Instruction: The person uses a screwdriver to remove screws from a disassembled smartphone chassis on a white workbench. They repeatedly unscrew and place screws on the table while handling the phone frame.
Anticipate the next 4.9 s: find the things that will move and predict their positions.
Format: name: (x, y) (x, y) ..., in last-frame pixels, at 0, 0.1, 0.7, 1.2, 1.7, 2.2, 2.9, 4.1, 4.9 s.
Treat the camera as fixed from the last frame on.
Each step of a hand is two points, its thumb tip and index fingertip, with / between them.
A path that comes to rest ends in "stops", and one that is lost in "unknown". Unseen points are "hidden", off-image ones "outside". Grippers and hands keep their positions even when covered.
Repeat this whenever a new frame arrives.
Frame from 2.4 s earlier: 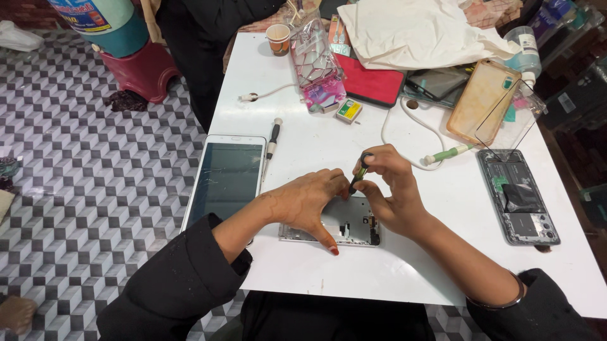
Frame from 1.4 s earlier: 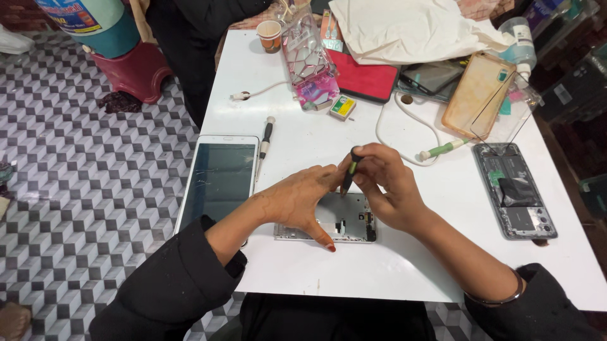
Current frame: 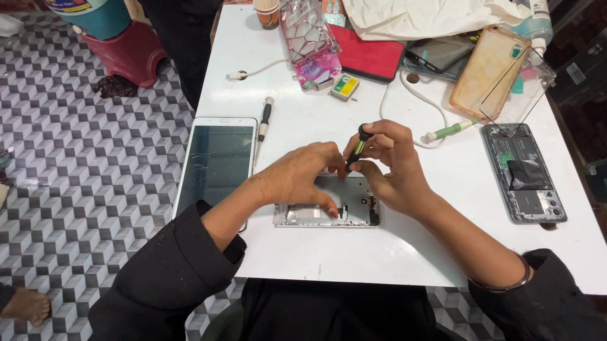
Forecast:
black and green precision screwdriver: (358, 150) (358, 149) (357, 147) (358, 147) (363, 145) (359, 145) (348, 151) (341, 151) (335, 155)
left hand: (335, 220)/(338, 177) (339, 209)/(339, 180) (335, 186)/(339, 178) (334, 186)/(339, 179) (338, 187)/(336, 183) (283, 133)/(287, 134) (286, 138)/(292, 137) (311, 158)/(302, 140) (315, 222)/(317, 182)
right hand: (355, 164)/(366, 129) (358, 162)/(368, 129) (357, 159)/(367, 126) (358, 158)/(370, 125) (357, 157)/(378, 122) (354, 156)/(375, 122) (344, 161)/(364, 132) (341, 164)/(349, 130) (329, 168)/(342, 136)

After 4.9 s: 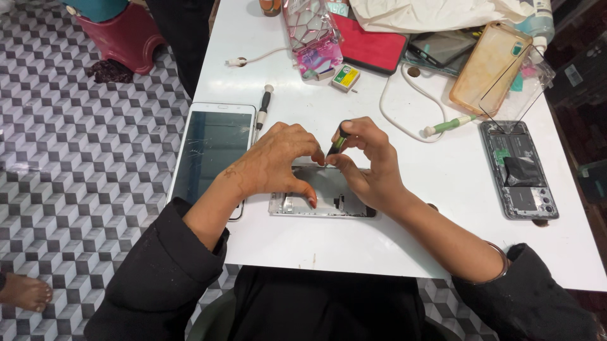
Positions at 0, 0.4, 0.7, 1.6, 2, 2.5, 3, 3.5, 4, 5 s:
left hand: (315, 211)/(318, 170) (320, 201)/(313, 171) (321, 202)/(314, 172) (314, 179)/(318, 168) (307, 171)/(319, 168) (306, 172)/(318, 170) (318, 207)/(317, 172) (318, 206)/(319, 172) (319, 207)/(318, 173) (289, 127)/(293, 125)
right hand: (332, 157)/(346, 123) (337, 159)/(339, 129) (338, 156)/(344, 128) (345, 150)/(353, 132) (348, 148)/(358, 130) (342, 152)/(354, 126) (338, 156)/(346, 118) (329, 163)/(342, 132) (342, 155)/(349, 135) (338, 149)/(368, 115)

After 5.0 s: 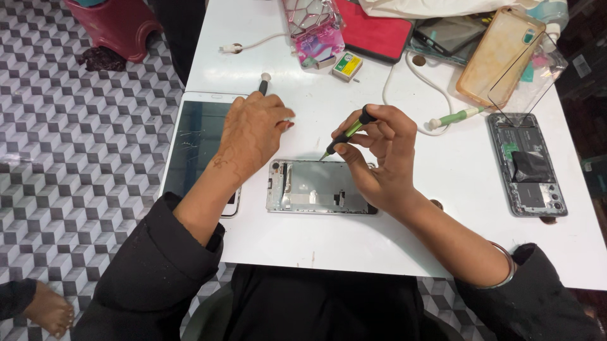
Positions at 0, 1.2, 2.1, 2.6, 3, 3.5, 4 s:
black and green precision screwdriver: (349, 133) (324, 142) (309, 130) (307, 139) (308, 134) (309, 125) (308, 132)
left hand: (287, 121)/(291, 119) (296, 190)/(296, 158) (297, 191)/(288, 158) (297, 184)/(290, 150) (298, 191)/(293, 156) stops
right hand: (338, 144)/(370, 109) (317, 156)/(334, 132) (312, 147)/(310, 107) (307, 148)/(309, 120) (306, 144)/(311, 111) (310, 141)/(315, 101) (308, 144)/(311, 108)

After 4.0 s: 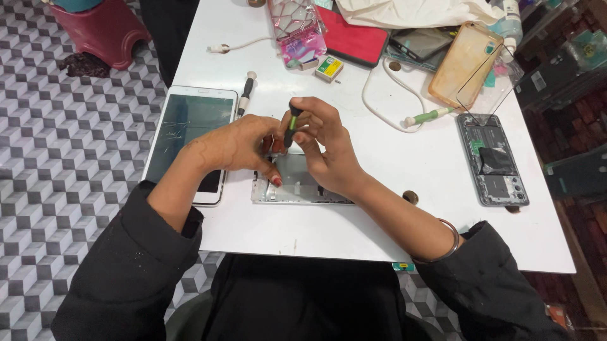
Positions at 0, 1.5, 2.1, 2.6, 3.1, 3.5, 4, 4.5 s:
black and green precision screwdriver: (292, 126) (296, 127) (295, 126) (314, 112) (318, 106) (312, 108) (308, 109) (307, 111)
left hand: (278, 186)/(278, 152) (283, 165)/(281, 147) (283, 162)/(285, 156) (275, 150)/(280, 147) (278, 151)/(282, 150) (250, 116)/(256, 110) (246, 120)/(275, 109) (244, 120)/(271, 111)
right hand: (293, 139)/(295, 102) (299, 139)/(299, 105) (300, 136)/(303, 102) (313, 122)/(332, 88) (318, 117)/(340, 82) (317, 118)/(325, 79) (312, 120)/(314, 81) (311, 121)/(313, 82)

